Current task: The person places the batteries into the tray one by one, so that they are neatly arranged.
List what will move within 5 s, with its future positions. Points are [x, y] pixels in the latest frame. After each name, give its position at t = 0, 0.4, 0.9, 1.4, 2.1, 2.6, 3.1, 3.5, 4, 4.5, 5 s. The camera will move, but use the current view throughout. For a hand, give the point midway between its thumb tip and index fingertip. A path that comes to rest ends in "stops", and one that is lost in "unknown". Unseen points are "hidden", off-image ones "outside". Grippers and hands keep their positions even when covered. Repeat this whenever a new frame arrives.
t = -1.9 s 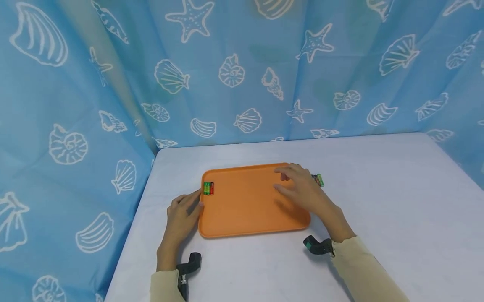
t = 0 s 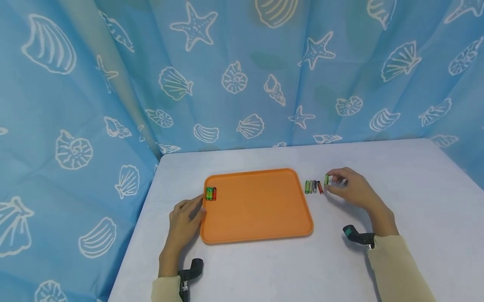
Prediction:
green battery: [327, 181] [304, 183] [284, 199] [273, 198] [263, 200] [257, 200] [247, 199] [240, 198] [233, 198] [226, 197] [221, 194]
right hand: [327, 181] [306, 184] [287, 198] [276, 200] [265, 201] [260, 201] [251, 200] [244, 200] [238, 199] [231, 197] [225, 195]

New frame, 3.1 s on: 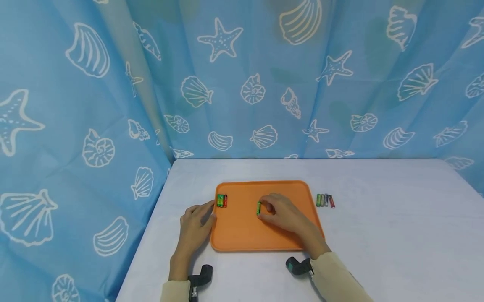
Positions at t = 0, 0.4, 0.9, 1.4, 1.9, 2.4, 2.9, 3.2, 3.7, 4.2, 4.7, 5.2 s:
green battery: [259, 208] [251, 206] [244, 206] [237, 205] [232, 201] stops
right hand: [262, 209] [255, 208] [249, 208] [242, 205] [236, 202] [234, 201] [241, 200] [260, 197] [286, 200] [321, 199] [332, 200] [333, 201]

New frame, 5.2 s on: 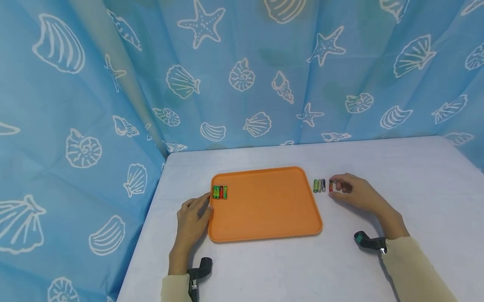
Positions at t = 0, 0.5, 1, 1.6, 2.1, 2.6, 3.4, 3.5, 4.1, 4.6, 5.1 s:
red and black battery: [330, 186] [322, 184] [302, 193] [291, 199] [281, 199] [274, 199] [258, 197] [257, 197] [250, 196] [243, 195] [237, 193]
right hand: [330, 187] [323, 184] [302, 193] [292, 200] [282, 201] [275, 200] [260, 198] [259, 198] [252, 196] [245, 195] [240, 194]

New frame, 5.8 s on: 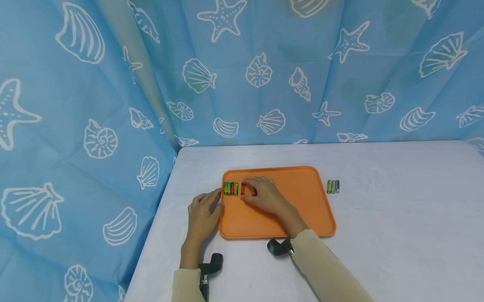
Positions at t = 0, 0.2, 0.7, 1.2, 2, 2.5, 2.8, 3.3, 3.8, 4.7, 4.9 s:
dark blue and silver battery: [337, 186] [337, 186] [337, 186] [337, 186] [338, 186] [338, 186] [340, 186] [330, 185] [306, 195] [277, 195] [272, 195]
right hand: [245, 189] [245, 188] [245, 189] [265, 186] [329, 184] [337, 185] [337, 186] [328, 186] [305, 196] [279, 197] [274, 196]

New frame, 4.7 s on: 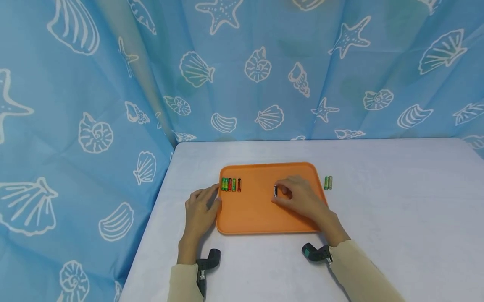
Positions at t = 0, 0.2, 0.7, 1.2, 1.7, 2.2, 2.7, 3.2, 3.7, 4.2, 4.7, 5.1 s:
dark blue and silver battery: [275, 191] [270, 192] [258, 190] [250, 187] [246, 185] stops
right hand: [277, 193] [272, 193] [260, 191] [252, 189] [248, 186] [248, 187] [251, 187] [250, 187] [258, 188] [286, 182] [319, 178] [327, 180]

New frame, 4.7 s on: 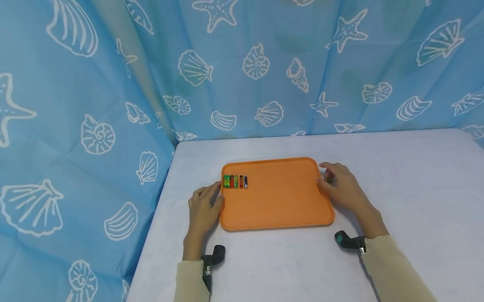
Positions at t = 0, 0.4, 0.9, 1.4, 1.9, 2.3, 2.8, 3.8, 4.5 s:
pale green battery: [331, 176] [331, 176] [332, 176] [333, 175] [327, 172] [312, 177] [298, 185] [282, 183] [264, 182]
right hand: [320, 172] [328, 175] [331, 177] [332, 176] [325, 173] [311, 177] [298, 186] [282, 184] [266, 184]

